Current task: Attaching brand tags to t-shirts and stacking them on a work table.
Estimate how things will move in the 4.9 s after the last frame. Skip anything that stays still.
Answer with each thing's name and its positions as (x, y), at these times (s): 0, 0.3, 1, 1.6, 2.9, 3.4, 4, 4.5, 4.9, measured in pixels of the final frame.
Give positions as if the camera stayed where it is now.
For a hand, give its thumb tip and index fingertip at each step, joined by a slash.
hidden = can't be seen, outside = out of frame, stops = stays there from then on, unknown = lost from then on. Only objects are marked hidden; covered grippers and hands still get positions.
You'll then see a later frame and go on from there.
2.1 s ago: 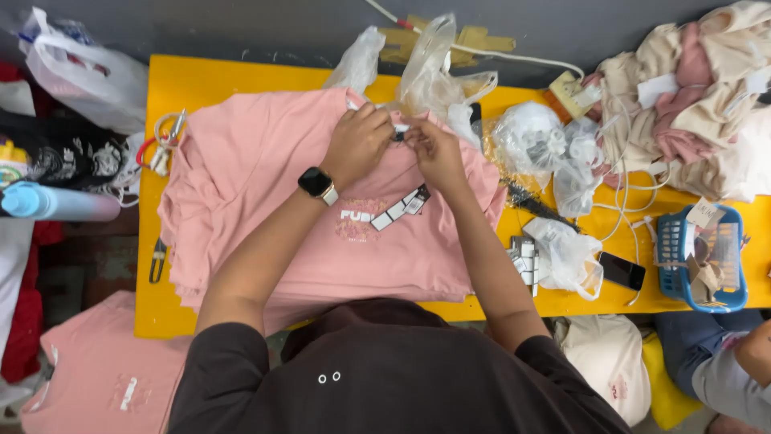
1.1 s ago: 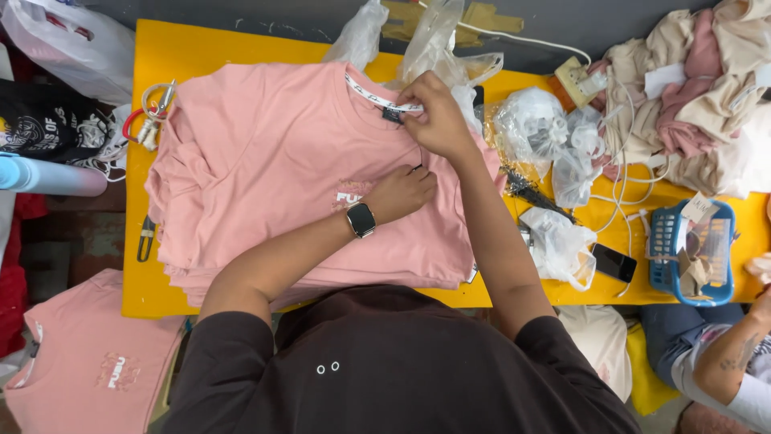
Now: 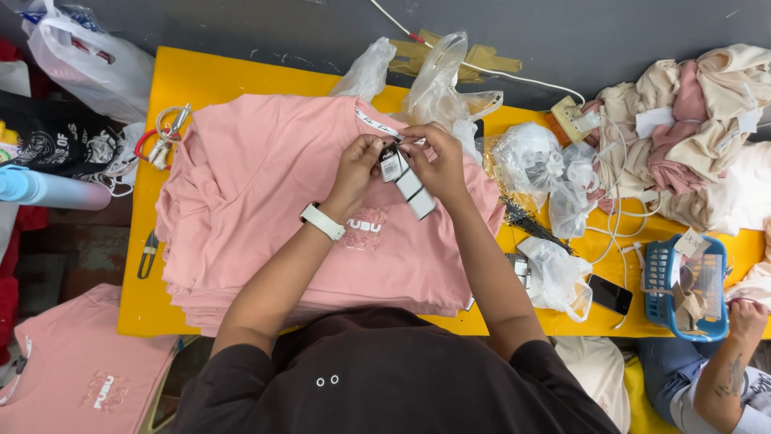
pink FUBU t-shirt: (328, 203) (328, 203) (328, 203) (328, 203) (341, 236) outside outside (77, 378) (77, 378)
black and white hang tag: (407, 183) (385, 184) (384, 188) (381, 193) (417, 249) hidden hidden hidden hidden
left hand: (381, 141)/(387, 143) (382, 142)/(385, 141) (385, 145)/(385, 145) (386, 149)/(386, 149) (96, 427)/(94, 406) outside outside (71, 421)/(66, 417) (205, 300)/(187, 286)
right hand: (399, 145)/(400, 133) (399, 148)/(397, 136) (396, 148)/(389, 145) (392, 148)/(385, 148) (585, 249)/(597, 246) (255, 360)/(255, 355) (56, 333)/(52, 339) (228, 433)/(232, 414) (359, 370)/(360, 361)

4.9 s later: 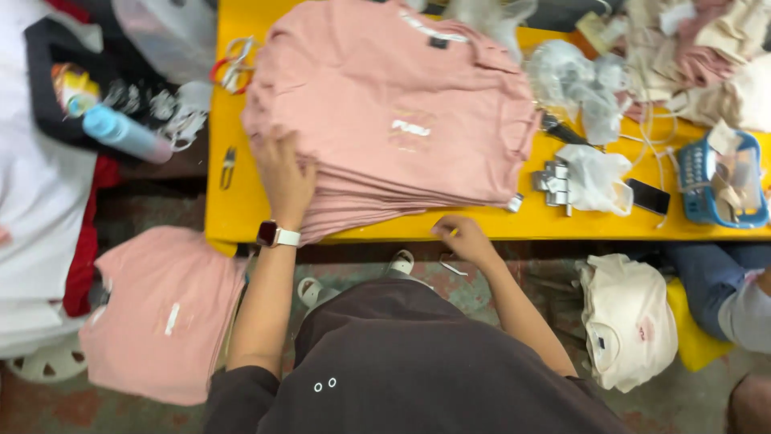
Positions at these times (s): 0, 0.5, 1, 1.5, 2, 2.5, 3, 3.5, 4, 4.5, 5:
pink FUBU t-shirt: (398, 108) (395, 114) (379, 115) stops
black and white hang tag: hidden (506, 169) (506, 169) (506, 169) (506, 169) (506, 169) (512, 180) (514, 177) (537, 171) (545, 149) (442, 141)
left hand: (306, 158)/(295, 140) (289, 155)/(286, 149) (507, 188)/(510, 184) (538, 198)/(539, 191) (536, 196)/(533, 193) (553, 195)/(549, 195) (536, 152)/(538, 146) (546, 154)/(543, 144) (558, 159)/(563, 152) (546, 137)/(552, 137) (455, 125)/(460, 112)
right hand: (435, 235)/(434, 230) (522, 193)/(527, 194) (547, 181)/(554, 171) (532, 194)/(535, 186) (581, 209)/(582, 208) (605, 201)/(605, 205) (593, 135)/(594, 133) (562, 139)/(559, 141) (600, 125)/(599, 124) (574, 129)/(574, 125) (542, 69)/(545, 68)

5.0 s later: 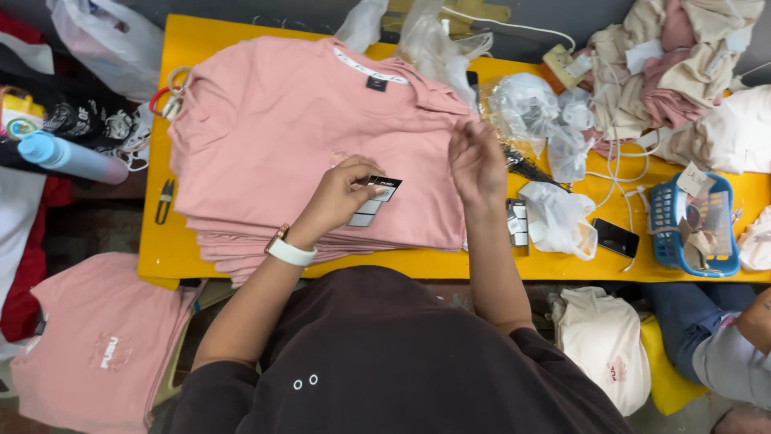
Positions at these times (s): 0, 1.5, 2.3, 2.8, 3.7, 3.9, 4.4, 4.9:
black and white hang tag: (373, 200) (281, 110) (280, 107) (322, 77) (323, 28) stops
left hand: (381, 188)/(387, 175) (319, 143)/(316, 135) (343, 152)/(344, 159) (356, 123)/(358, 108) (358, 98)/(365, 83) (368, 85)/(368, 86) (369, 88)/(369, 86) (397, 143)/(398, 148)
right hand: (480, 129)/(483, 128) (333, 137)/(332, 135) (361, 158)/(354, 151) (396, 69)/(402, 73) (383, 83)/(387, 78) (389, 86)/(390, 80) (389, 93)/(378, 85) (385, 89)/(382, 63)

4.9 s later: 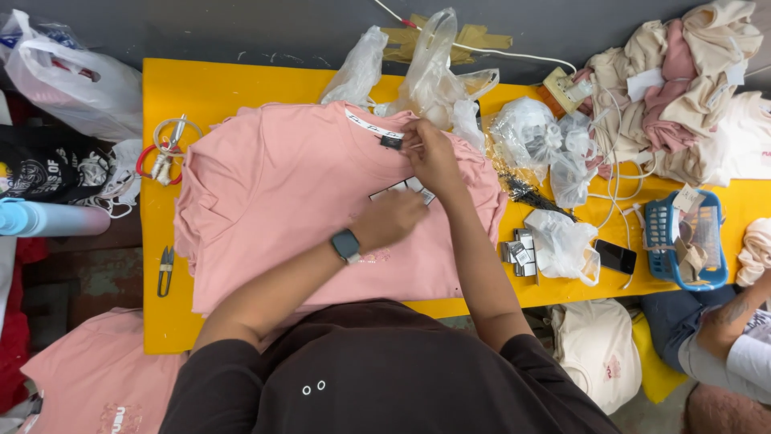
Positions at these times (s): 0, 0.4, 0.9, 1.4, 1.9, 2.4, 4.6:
pink FUBU t-shirt: (337, 211) (337, 211) (337, 211) (337, 211) (337, 211) (337, 211) outside
black and white hang tag: (400, 190) (394, 201) (374, 187) (375, 183) (370, 179) (366, 183) hidden
left hand: (420, 205)/(420, 210) (446, 198)/(442, 205) (383, 162)/(377, 140) (372, 158)/(370, 142) (374, 156)/(373, 136) (373, 159)/(373, 145) outside
right hand: (405, 151)/(403, 128) (379, 134)/(380, 133) (392, 145)/(390, 135) (391, 155)/(391, 154) (391, 153)/(390, 158) (392, 155)/(392, 157) (361, 364)/(356, 373)

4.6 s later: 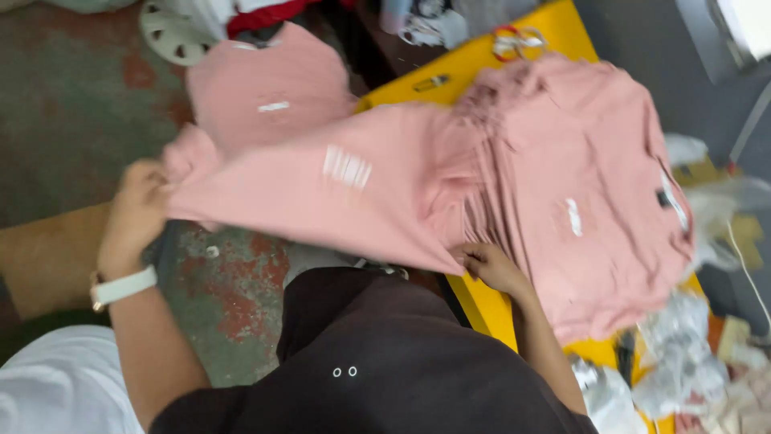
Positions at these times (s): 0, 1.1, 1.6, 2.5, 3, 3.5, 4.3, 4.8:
pink FUBU t-shirt: (331, 181) (275, 86) stops
black and white hang tag: hidden hidden hidden (587, 332) (587, 332) (608, 360) (582, 280) (579, 295)
left hand: (165, 174)/(152, 165) (214, 144)/(211, 138) (515, 214)/(524, 218) (565, 359)/(564, 349) (560, 355)/(558, 353) (624, 357)/(621, 355) (598, 278)/(606, 273) (596, 296)/(606, 293)
right hand: (478, 257)/(467, 257) (347, 171)/(353, 158) (467, 293)/(465, 288) (555, 362)/(557, 362) (569, 407)/(571, 413) (587, 376)/(591, 381) (630, 320)/(631, 316) (634, 357)/(635, 355)

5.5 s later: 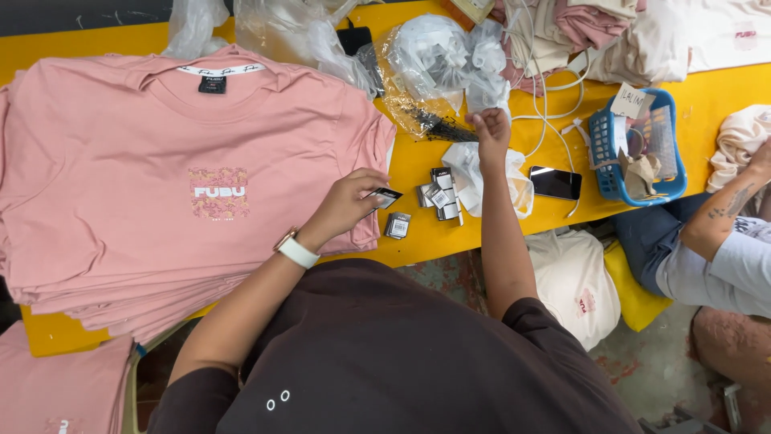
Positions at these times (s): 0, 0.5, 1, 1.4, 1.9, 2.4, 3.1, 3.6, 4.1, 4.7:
black and white hang tag: (383, 198) (295, 208) (256, 242) (190, 226) (146, 198) (144, 187) (227, 161) (227, 161) (227, 161) (254, 156)
left hand: (382, 201)/(389, 187) (301, 200)/(300, 186) (250, 227)/(250, 212) (180, 215)/(171, 190) (136, 206)/(126, 193) (153, 206)/(166, 211) (183, 114)/(185, 97) (205, 87)/(200, 86) (201, 92)/(200, 95) (289, 155)/(288, 164)
right hand: (474, 115)/(476, 116) (368, 215)/(364, 207) (343, 139)/(337, 131) (229, 186)/(213, 171) (156, 195)/(161, 187) (206, 195)/(192, 185) (237, 86)/(230, 77) (226, 86)/(219, 79) (235, 97)/(225, 66) (171, 74)/(173, 71)

